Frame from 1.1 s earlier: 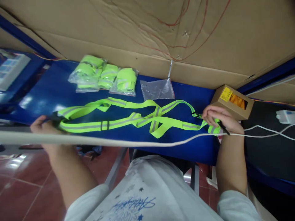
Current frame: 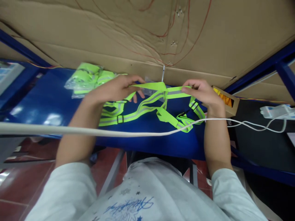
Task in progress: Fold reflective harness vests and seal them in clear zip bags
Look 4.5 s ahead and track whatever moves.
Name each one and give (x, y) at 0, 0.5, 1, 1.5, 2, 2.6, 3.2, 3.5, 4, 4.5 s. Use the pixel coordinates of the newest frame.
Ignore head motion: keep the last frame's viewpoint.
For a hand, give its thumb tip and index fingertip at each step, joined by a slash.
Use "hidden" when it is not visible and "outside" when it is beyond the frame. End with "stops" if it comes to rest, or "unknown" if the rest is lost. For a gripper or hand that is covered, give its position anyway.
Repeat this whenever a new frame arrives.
neon green reflective harness vest: (152, 103) (159, 90) (176, 95) (182, 94) (180, 96) (181, 102) (178, 98) (174, 88) (186, 77) (177, 86)
right hand: (178, 90)/(181, 93) (275, 80)/(251, 80) (213, 48)/(201, 50) (187, 58)/(188, 47) (190, 67)/(190, 45) (188, 70)/(186, 62) (174, 89)/(179, 50) (169, 97)/(171, 60) (234, 27)/(222, 49) (267, 22)/(251, 37)

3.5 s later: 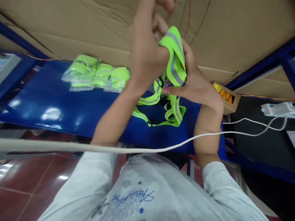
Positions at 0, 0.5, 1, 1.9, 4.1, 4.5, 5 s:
neon green reflective harness vest: (171, 80) (183, 67) (175, 79) (159, 99) (169, 96) (166, 93) (166, 93)
left hand: (183, 30)/(170, 10) (154, 108)/(156, 96) (115, 113)/(125, 106) (139, 99)/(138, 97) (151, 101)/(155, 96) (153, 100)/(151, 96) (153, 99)/(149, 96)
right hand: (167, 90)/(169, 49) (236, 7)/(222, 36) (274, 9)/(255, 26) (145, 122)/(145, 111) (162, 100)/(160, 105) (168, 99)/(168, 97) (172, 99)/(172, 97)

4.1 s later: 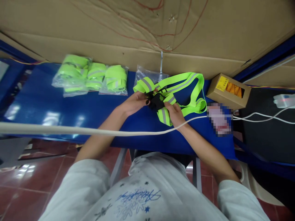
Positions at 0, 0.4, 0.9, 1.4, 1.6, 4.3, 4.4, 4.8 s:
neon green reflective harness vest: (171, 95) (168, 92) (168, 92) (168, 92) (168, 93) (98, 72) (97, 70) (118, 106)
left hand: (151, 103)/(155, 96) (153, 101)/(151, 96) (153, 101)/(148, 96) (154, 102)/(148, 98) (156, 103)/(150, 100) unknown
right hand: (164, 100)/(162, 105) (170, 99)/(170, 96) (175, 99)/(175, 96) (169, 100)/(170, 101) (167, 101)/(167, 101) (116, 129)/(118, 123) (121, 131)/(122, 127) (161, 117)/(160, 117)

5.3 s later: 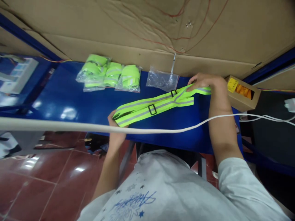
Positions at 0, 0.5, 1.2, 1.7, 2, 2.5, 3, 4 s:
neon green reflective harness vest: (164, 103) (167, 100) (177, 95) (180, 100) (180, 101) (181, 104) (188, 110) (191, 115)
right hand: (187, 91)/(187, 88) (151, 110)/(149, 94) (159, 111)/(153, 103) (155, 125)/(150, 119) (162, 123)/(159, 119) (175, 130)/(175, 128) (182, 161)/(185, 135) (202, 135)/(209, 127)

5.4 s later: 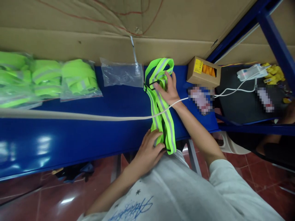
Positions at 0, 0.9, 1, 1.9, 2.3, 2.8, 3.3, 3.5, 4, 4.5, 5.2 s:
neon green reflective harness vest: (160, 104) (157, 104) (158, 104) (158, 103) (158, 102) (158, 105) (157, 106) (159, 110) (159, 113) (161, 111) (161, 109)
left hand: (163, 149)/(163, 147) (162, 146)/(165, 138) (162, 146)/(164, 136) (164, 148)/(161, 141) (162, 143)/(160, 138) (154, 146)/(159, 143) (161, 139)/(156, 131) (164, 144)/(161, 136) (171, 144)/(171, 135) (171, 145)/(170, 137) (170, 144)/(168, 133)
right hand: (154, 87)/(162, 73) (170, 147)/(164, 135) (170, 145)/(164, 134) (169, 147)/(163, 138) (167, 140)/(165, 137) (168, 147)/(163, 143) (169, 130)/(165, 121) (175, 117)/(171, 107) (163, 115)/(156, 107) (179, 120)/(172, 111) (177, 142)/(168, 139)

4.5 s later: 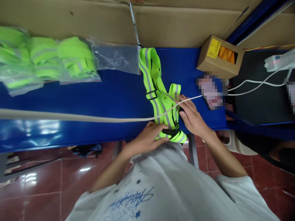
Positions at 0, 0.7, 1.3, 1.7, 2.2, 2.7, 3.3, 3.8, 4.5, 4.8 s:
neon green reflective harness vest: (162, 101) (163, 99) (161, 100) (160, 102) (158, 102) (157, 103) (155, 102) (161, 105) (158, 101) (158, 100)
left hand: (169, 139)/(169, 130) (169, 137)/(168, 126) (159, 135)/(161, 131) (157, 137)/(160, 136) (158, 137)/(161, 134) (157, 136)/(162, 135) (160, 123)/(158, 115) (159, 129)/(159, 122) (159, 119)/(156, 111) (159, 117)/(155, 110)
right hand: (180, 114)/(174, 103) (176, 136)/(167, 132) (177, 135)/(173, 117) (174, 118)/(168, 112) (179, 127)/(167, 118) (174, 134)/(166, 117) (172, 126)/(167, 117) (169, 135)/(161, 129) (169, 115)/(168, 110) (170, 118)/(169, 116)

